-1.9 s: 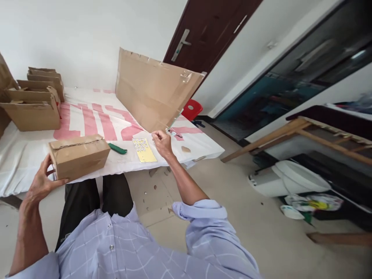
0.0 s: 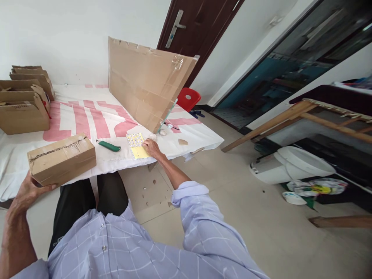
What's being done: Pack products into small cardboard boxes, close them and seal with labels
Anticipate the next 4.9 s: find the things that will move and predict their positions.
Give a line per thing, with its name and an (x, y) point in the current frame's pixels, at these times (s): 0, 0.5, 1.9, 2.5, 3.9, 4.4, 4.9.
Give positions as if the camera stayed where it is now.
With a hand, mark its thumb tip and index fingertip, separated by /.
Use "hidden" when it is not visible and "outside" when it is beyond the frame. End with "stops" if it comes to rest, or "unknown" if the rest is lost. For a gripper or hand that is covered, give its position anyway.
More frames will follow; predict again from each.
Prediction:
small cardboard box: (62, 160) (69, 164) (68, 166) (66, 170) stops
green utility knife: (109, 146) (109, 146) (109, 146) (109, 146) (108, 150) (93, 146) (84, 146)
left hand: (60, 183)/(48, 163) (59, 189)/(48, 163) (53, 184)/(37, 168) (49, 182)/(39, 168) (46, 183)/(45, 168) stops
right hand: (143, 145)/(143, 149) (142, 150)/(142, 151) (104, 149)/(103, 149) (90, 157)/(91, 154) (111, 152)/(109, 152) (88, 149)/(93, 150) (78, 150)/(86, 150)

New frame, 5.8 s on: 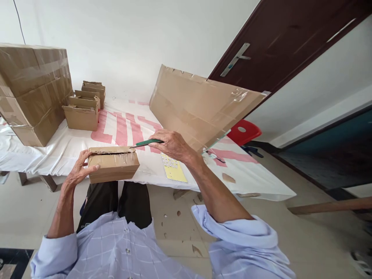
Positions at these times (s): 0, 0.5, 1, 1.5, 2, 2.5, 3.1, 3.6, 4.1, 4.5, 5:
small cardboard box: (113, 164) (113, 163) (113, 162) (113, 164) (112, 164) (115, 164) (124, 160) (116, 168) (119, 164) stops
green utility knife: (149, 142) (160, 139) (141, 157) (146, 164) stops
left hand: (99, 166)/(97, 154) (99, 167)/(96, 149) (100, 175)/(93, 146) stops
right hand: (148, 142)/(146, 144) (161, 142)/(158, 142) (130, 154)/(127, 150) (126, 182)/(127, 185) (119, 170)/(119, 171) (121, 167)/(125, 175) (136, 159)/(139, 168) (123, 167)/(127, 174) (129, 166)/(128, 162) (125, 171)/(124, 164) (125, 165)/(123, 168)

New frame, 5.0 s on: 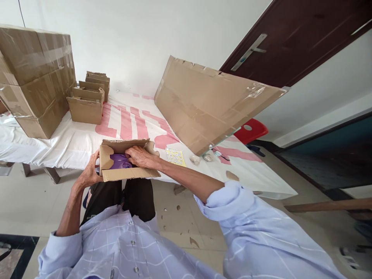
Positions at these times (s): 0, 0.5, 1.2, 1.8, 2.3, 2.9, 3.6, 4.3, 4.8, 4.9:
small cardboard box: (126, 160) (125, 158) (116, 142) (123, 143) stops
purple tissue pack: (121, 161) (125, 155) (150, 133) (131, 144) (132, 115) (119, 109) (122, 100) (132, 84) (139, 92) (144, 96)
left hand: (110, 178)/(102, 147) (110, 176)/(103, 146) (107, 155)/(94, 132) (122, 150)/(118, 140) (112, 117)/(110, 106) (110, 106)/(108, 105) (111, 96)/(109, 94) (117, 83)/(114, 78) unknown
right hand: (131, 159)/(129, 162) (134, 145)/(132, 149) (160, 123)/(167, 126) (149, 140)/(136, 138) unknown

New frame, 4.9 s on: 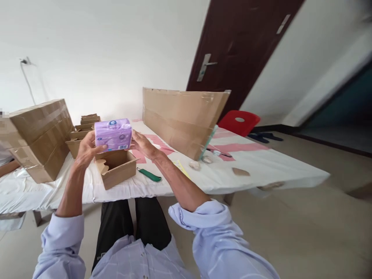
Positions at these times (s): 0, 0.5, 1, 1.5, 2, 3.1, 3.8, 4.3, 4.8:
purple tissue pack: (113, 135) (124, 154) (71, 148) (78, 160) (94, 157) (90, 159) stops
small white label: hidden hidden hidden hidden hidden (100, 204) (99, 204) (102, 211) (111, 209)
left hand: (107, 147)/(101, 133) (110, 171)/(108, 144) (71, 161)/(60, 147) (77, 169)/(71, 160) (93, 163)/(91, 156) (82, 210)/(84, 211) (86, 215)/(86, 215) (103, 214)/(104, 211) (112, 208)/(112, 212)
right hand: (126, 129)/(117, 133) (129, 160)/(126, 141) (129, 165)/(130, 143) (128, 172)/(129, 155) (130, 173)/(132, 164) (100, 206)/(97, 206) (98, 204)/(99, 210) (98, 210)/(106, 218) (110, 208)/(114, 216)

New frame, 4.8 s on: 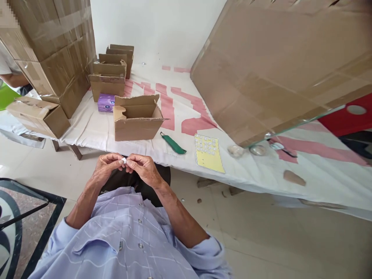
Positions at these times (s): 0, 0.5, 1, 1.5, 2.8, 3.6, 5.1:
small white label: (124, 161) (128, 163) (128, 162) (132, 161) (225, 144) (221, 143) hidden
left hand: (126, 161)/(124, 164) (129, 165)/(130, 168) (130, 163)/(127, 167) (133, 164)/(130, 167) (117, 136)/(110, 130) (117, 137)/(111, 130) (119, 138)/(112, 120)
right hand: (124, 161)/(125, 168) (126, 159)/(127, 168) (130, 156)/(129, 166) (129, 158)/(130, 163) (224, 146)/(222, 148) (223, 145)/(216, 145) (149, 134)/(151, 120)

